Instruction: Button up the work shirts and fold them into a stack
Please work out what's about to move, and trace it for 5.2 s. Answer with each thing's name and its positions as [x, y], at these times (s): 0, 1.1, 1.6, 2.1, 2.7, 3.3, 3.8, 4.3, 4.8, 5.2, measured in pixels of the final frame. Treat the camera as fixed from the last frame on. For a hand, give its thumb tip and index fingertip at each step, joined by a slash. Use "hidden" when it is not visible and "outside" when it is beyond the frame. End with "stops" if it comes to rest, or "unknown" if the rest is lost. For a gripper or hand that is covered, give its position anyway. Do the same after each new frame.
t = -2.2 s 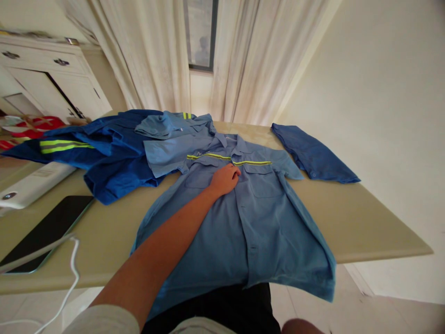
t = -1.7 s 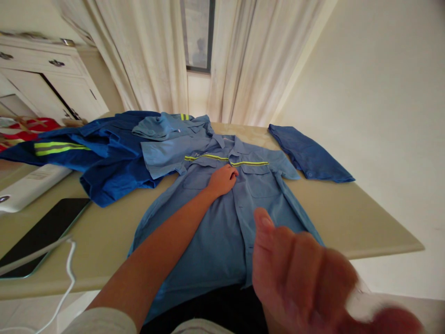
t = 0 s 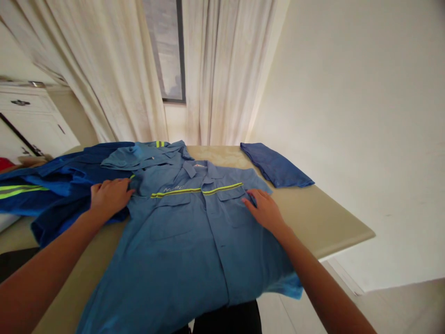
light blue work shirt with yellow chest stripe: [202, 232] [212, 226] stops
left hand: [134, 186]/[132, 182] [204, 193]/[207, 191] [207, 197]/[211, 197] [206, 197]/[209, 198] stops
right hand: [242, 201]/[244, 196] [219, 194]/[216, 193] [213, 203]/[213, 196] [213, 196]/[212, 195] [212, 197]/[210, 200] [211, 195]/[211, 196] stops

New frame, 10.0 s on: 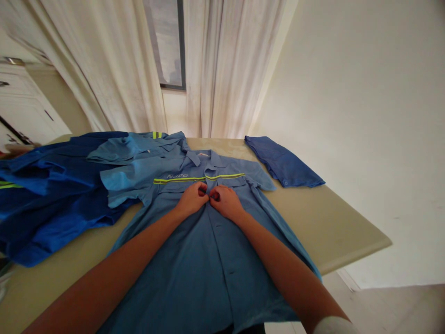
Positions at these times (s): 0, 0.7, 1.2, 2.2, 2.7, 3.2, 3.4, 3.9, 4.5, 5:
left hand: [205, 197]/[207, 189] [207, 194]/[210, 194] [207, 198]/[208, 197] [208, 197]/[209, 195] [215, 218]/[217, 209] [217, 227]/[218, 224] [214, 226]/[218, 223] stops
right hand: [211, 199]/[210, 197] [213, 197]/[211, 196] [211, 198]/[210, 197] [213, 194]/[216, 200] [229, 219]/[225, 212] [226, 220]/[224, 217] [223, 221]/[221, 217] [221, 225]/[219, 226] [219, 226]/[215, 228] [221, 224]/[216, 221]

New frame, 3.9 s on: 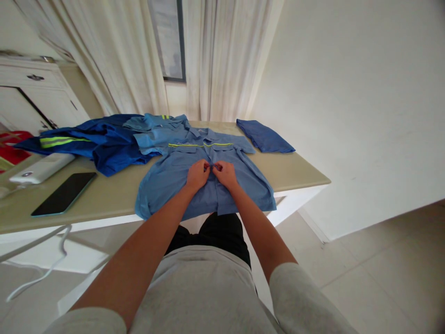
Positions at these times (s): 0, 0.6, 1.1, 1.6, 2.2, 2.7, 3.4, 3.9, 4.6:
right hand: [213, 168]/[212, 169] [212, 165]/[209, 168] [213, 167]/[210, 166] [213, 167]/[210, 167] [212, 169]/[210, 168] [214, 167]/[212, 169] [213, 166]/[212, 167] [214, 166]/[213, 168] [225, 185]/[222, 182]

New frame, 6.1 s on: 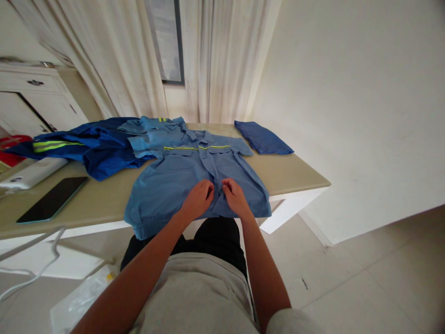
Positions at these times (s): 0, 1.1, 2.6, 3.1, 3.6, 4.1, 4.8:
right hand: [224, 186]/[220, 185] [219, 189]/[218, 188] [218, 187]/[216, 189] [216, 191]/[213, 192] [211, 188]/[211, 189] [214, 190]/[211, 193] [213, 186]/[214, 189]

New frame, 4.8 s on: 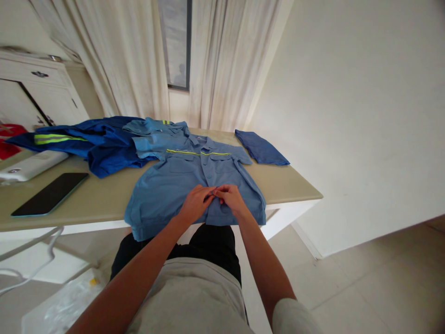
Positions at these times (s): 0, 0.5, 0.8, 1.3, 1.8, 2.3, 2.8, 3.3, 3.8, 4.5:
left hand: [212, 196]/[217, 189] [211, 194]/[214, 192] [209, 193]/[212, 194] [142, 230]/[147, 209] [177, 174]/[176, 168] [193, 147]/[195, 144] [197, 140]/[194, 138] [199, 151]/[202, 153] [193, 153]/[194, 150] [231, 161]/[231, 158]
right hand: [214, 192]/[215, 194] [214, 191]/[212, 195] [216, 194]/[213, 194] [263, 213]/[265, 208] [261, 190]/[260, 187] [209, 158]/[208, 153] [199, 160]/[199, 155] [212, 153]/[210, 144] [214, 158]/[211, 150] [240, 159]/[248, 157]

